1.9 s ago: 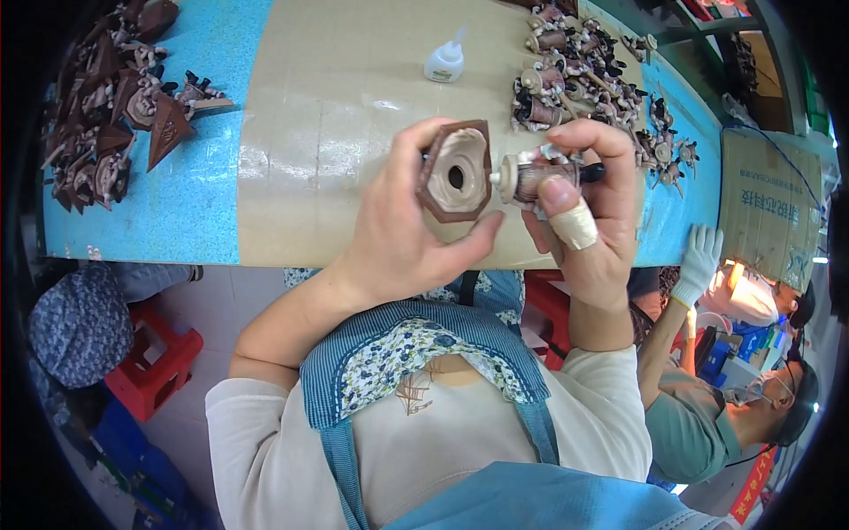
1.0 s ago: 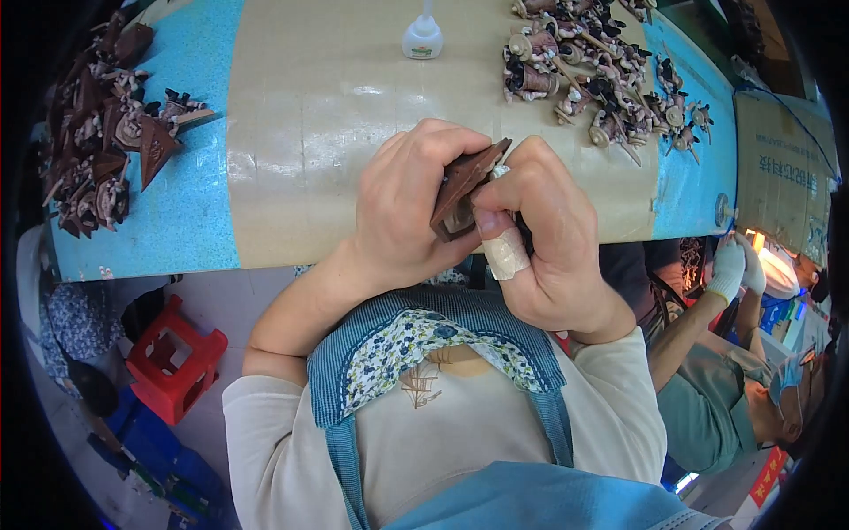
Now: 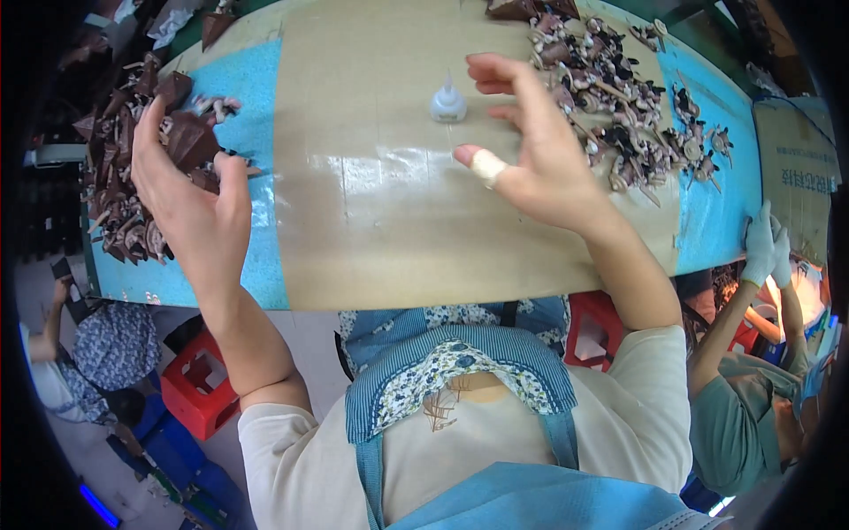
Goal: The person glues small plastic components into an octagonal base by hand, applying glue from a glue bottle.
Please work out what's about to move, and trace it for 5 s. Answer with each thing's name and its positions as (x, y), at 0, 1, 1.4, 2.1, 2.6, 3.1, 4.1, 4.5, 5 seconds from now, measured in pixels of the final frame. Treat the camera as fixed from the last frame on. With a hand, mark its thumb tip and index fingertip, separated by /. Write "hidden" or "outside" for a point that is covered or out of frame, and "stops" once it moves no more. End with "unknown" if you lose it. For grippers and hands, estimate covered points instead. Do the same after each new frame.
white glue bottle: (448, 102) (575, 146) (577, 197) (570, 231) (551, 137) (426, 125) stops
brown faceted base: hidden (432, 191) (452, 212) (480, 233) (435, 220) (396, 191) (421, 196) (448, 181) (525, 237)
small plastic figurine: (554, 129) (554, 129) (554, 129) (554, 129) hidden hidden (559, 124) (586, 151) (580, 239)
left hand: (216, 152)/(165, 98) (428, 165)/(403, 136) (499, 259)/(450, 171) (532, 287)/(485, 195) (473, 272)/(435, 176) (428, 229)/(372, 150) (497, 203)/(372, 187) (503, 233)/(414, 145) (546, 293)/(539, 202)
right hand: (470, 147)/(477, 71) (566, 154)/(562, 98) (567, 218)/(573, 173) (567, 269)/(574, 213) (551, 166)/(554, 126) (495, 112)/(451, 75) (546, 135)/(554, 97) (574, 176)/(573, 133) (563, 262)/(576, 219)

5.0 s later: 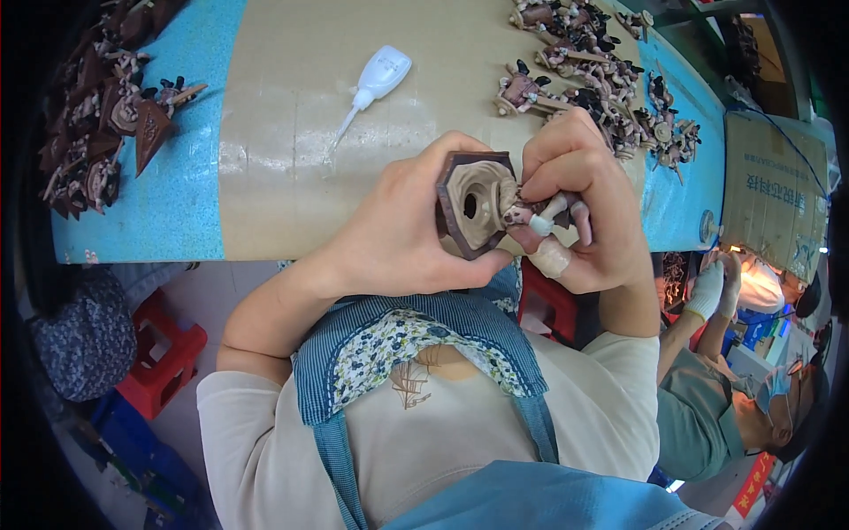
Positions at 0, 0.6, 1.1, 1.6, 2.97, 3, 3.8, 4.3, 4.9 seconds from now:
white glue bottle: (382, 74) (382, 74) (382, 74) (382, 74) (536, 191) (535, 192) (506, 37) (443, 9) (443, 9)
brown faceted base: (476, 203) (456, 242) (451, 224) (112, 97) hidden hidden hidden hidden hidden
small plastic figurine: (537, 212) (486, 266) (481, 192) (125, 59) hidden hidden hidden hidden hidden
brown faceted base: hidden hidden hidden hidden (422, 186) (423, 187) (375, 149) (348, 132) (367, 144)
small plastic figurine: (521, 91) (521, 91) (521, 91) (521, 91) (521, 91) (521, 91) (521, 91) (521, 91) (537, 104)
left hand: (495, 264)/(495, 166) (476, 301)/(496, 214) (441, 286)/(497, 211) (139, 70)/(79, 65) (464, 249)/(447, 157) (467, 248)/(446, 155) (386, 211)/(372, 105) (386, 161)/(303, 90) (441, 158)/(298, 110)
right hand: (516, 236)/(536, 193) (498, 280)/(498, 252) (513, 212)/(469, 157) (419, 100)/(369, 68) (531, 225)/(550, 170) (529, 229)/(547, 175) (505, 47)/(500, 9) (513, 63)/(522, 25) (518, 120)/(535, 77)

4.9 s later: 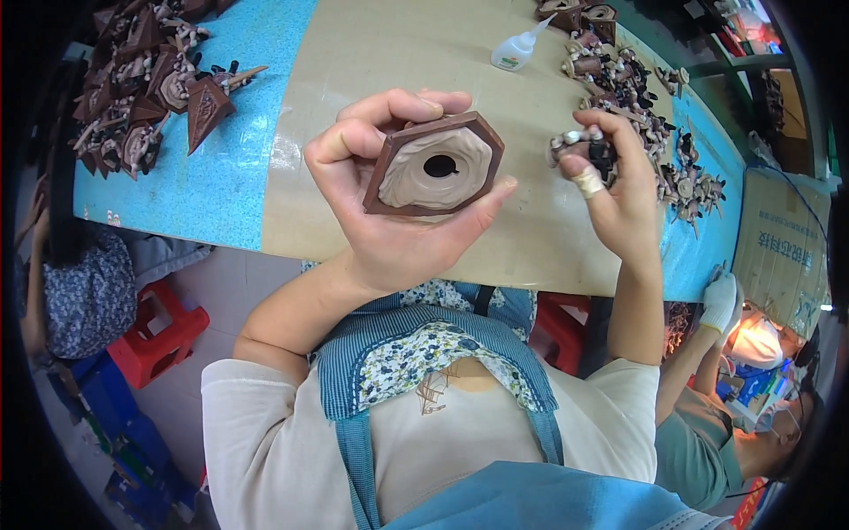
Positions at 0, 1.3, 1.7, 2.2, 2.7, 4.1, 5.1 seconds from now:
white glue bottle: (515, 50) (515, 50) (515, 50) (512, 54) (589, 106) (586, 233) (534, 62)
brown faceted base: (435, 166) (488, 207) (449, 210) (256, 19) stops
small plastic figurine: (584, 152) (529, 217) (490, 218) hidden hidden hidden hidden
brown faceted base: hidden hidden hidden hidden hidden (476, 214) (439, 161)
left hand: (502, 189)/(399, 120) (525, 241)/(502, 172) (461, 260)/(489, 182) outside outside (503, 277)/(497, 188) (461, 197)/(442, 116)
right hand: (564, 165)/(584, 127) (501, 221)/(518, 194) (501, 226)/(472, 200) (501, 69)/(514, 36) (572, 105)/(582, 71) (560, 263)/(592, 221) (578, 125)/(574, 81)

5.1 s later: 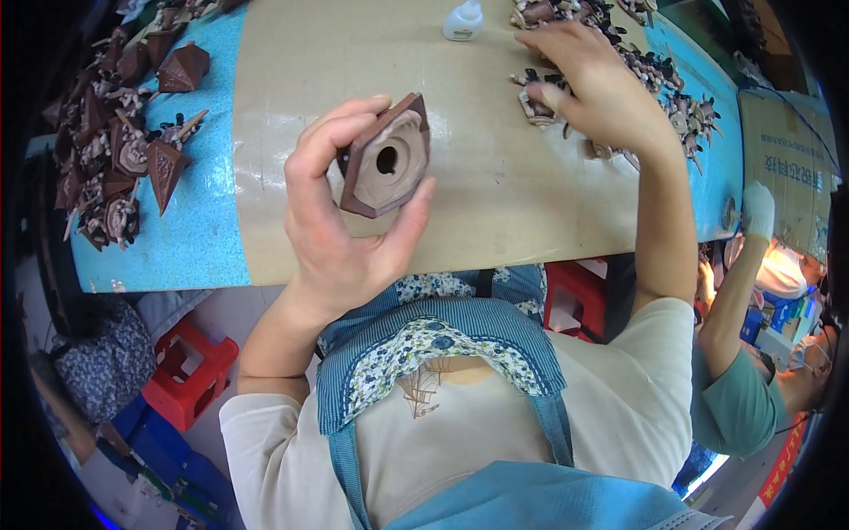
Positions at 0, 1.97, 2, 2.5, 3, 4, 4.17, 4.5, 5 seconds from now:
white glue bottle: (463, 21) (463, 21) (463, 21) (463, 21) (463, 21) (463, 21) (479, 21) (553, 44) (615, 103)
brown faceted base: (385, 158) (467, 178) (467, 179) (472, 178) (483, 214) (119, 113) hidden hidden hidden
small plastic figurine: (540, 102) (505, 198) (505, 198) (498, 201) (512, 236) (130, 69) hidden hidden hidden
brown faceted base: hidden hidden hidden hidden hidden outside outside outside (429, 150)
left hand: (424, 187)/(370, 112) (515, 212)/(460, 131) (515, 214)/(462, 133) (518, 211)/(467, 134) (526, 241)/(491, 162) (154, 87)/(96, 74) outside outside (419, 109)/(413, 112)
right hand: (543, 78)/(527, 32) (511, 209)/(502, 181) (511, 212)/(502, 183) (499, 232)/(512, 203) (514, 272)/(522, 239) (507, 62)/(527, 3) (476, 50)/(483, 4) (531, 58)/(531, 18) (601, 124)/(599, 78)

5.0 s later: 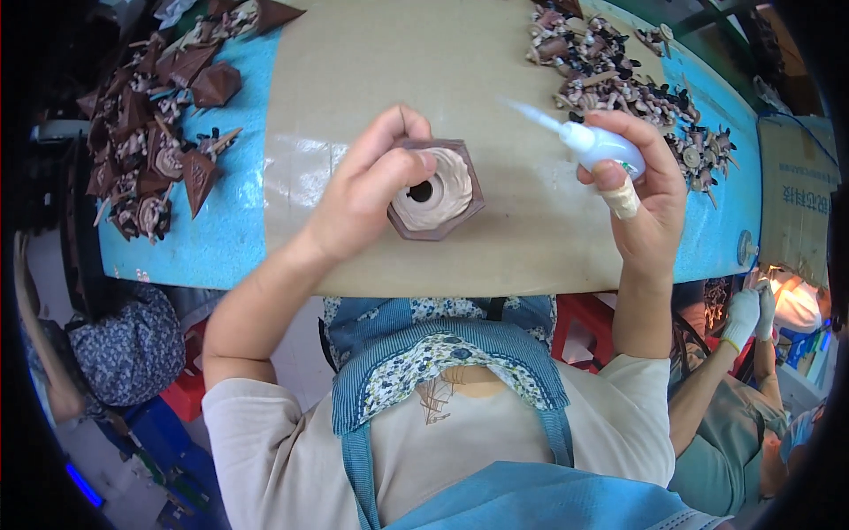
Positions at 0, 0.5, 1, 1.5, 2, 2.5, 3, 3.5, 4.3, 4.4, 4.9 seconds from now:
white glue bottle: (600, 148) (545, 236) (522, 255) (540, 162) (426, 64) stops
brown faceted base: (435, 188) (443, 244) (448, 247) (416, 235) (365, 171) (400, 175) (387, 198) (404, 208) (453, 211) (454, 215) (452, 244)
small plastic figurine: hidden hidden hidden hidden hidden (520, 68) (592, 55) (566, 148) (471, 218) (468, 222) (462, 247)
left hand: (421, 154)/(419, 153) (431, 309)/(462, 200) (458, 319)/(460, 208) (427, 303)/(423, 206) (383, 211)/(342, 124) (433, 190)/(355, 141) (442, 204)/(308, 191) (462, 227)/(321, 178) (490, 239)/(437, 166) (484, 234)/(431, 166) (472, 303)/(473, 232)
right hand: (592, 167)/(594, 119) (543, 261)/(552, 213) (508, 294)/(530, 236) (537, 184)/(546, 124) (459, 65)/(448, 32) (532, 81)/(536, 45) (571, 67)/(598, 42) (560, 177)/(570, 112) (463, 230)/(469, 196) (458, 238)/(465, 202) (473, 267)/(462, 232)

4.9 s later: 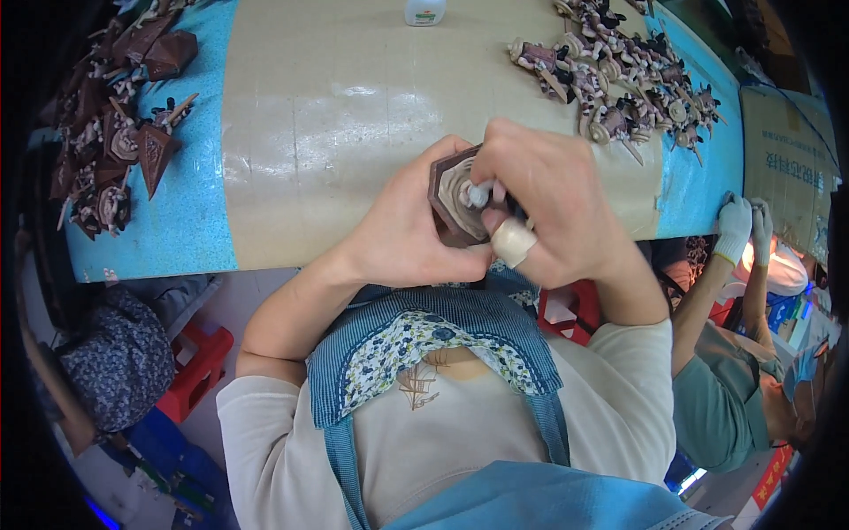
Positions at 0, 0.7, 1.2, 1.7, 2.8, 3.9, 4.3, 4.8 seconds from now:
white glue bottle: (424, 11) (424, 11) (424, 11) (424, 11) (571, 119) (568, 214) (580, 186) outside
brown faceted base: (460, 196) (429, 159) (444, 199) hidden hidden hidden hidden hidden
small plastic figurine: (491, 199) (477, 147) (460, 176) hidden hidden hidden hidden hidden
brown faceted base: hidden hidden hidden outside (417, 151) (469, 200) (443, 199) (392, 143)
left hand: (497, 258)/(491, 182) (487, 186)/(420, 116) (486, 246)/(468, 152) (115, 59)/(167, 6) (418, 184)/(402, 114) (512, 245)/(474, 156) (493, 249)/(440, 165) (419, 193)/(381, 96)
right hand: (502, 220)/(492, 182) (465, 224)/(455, 184) (496, 191)/(462, 148) (447, 39)/outside (557, 137)/(555, 87) (556, 243)/(570, 195) (562, 213)/(577, 159) (501, 3)/outside

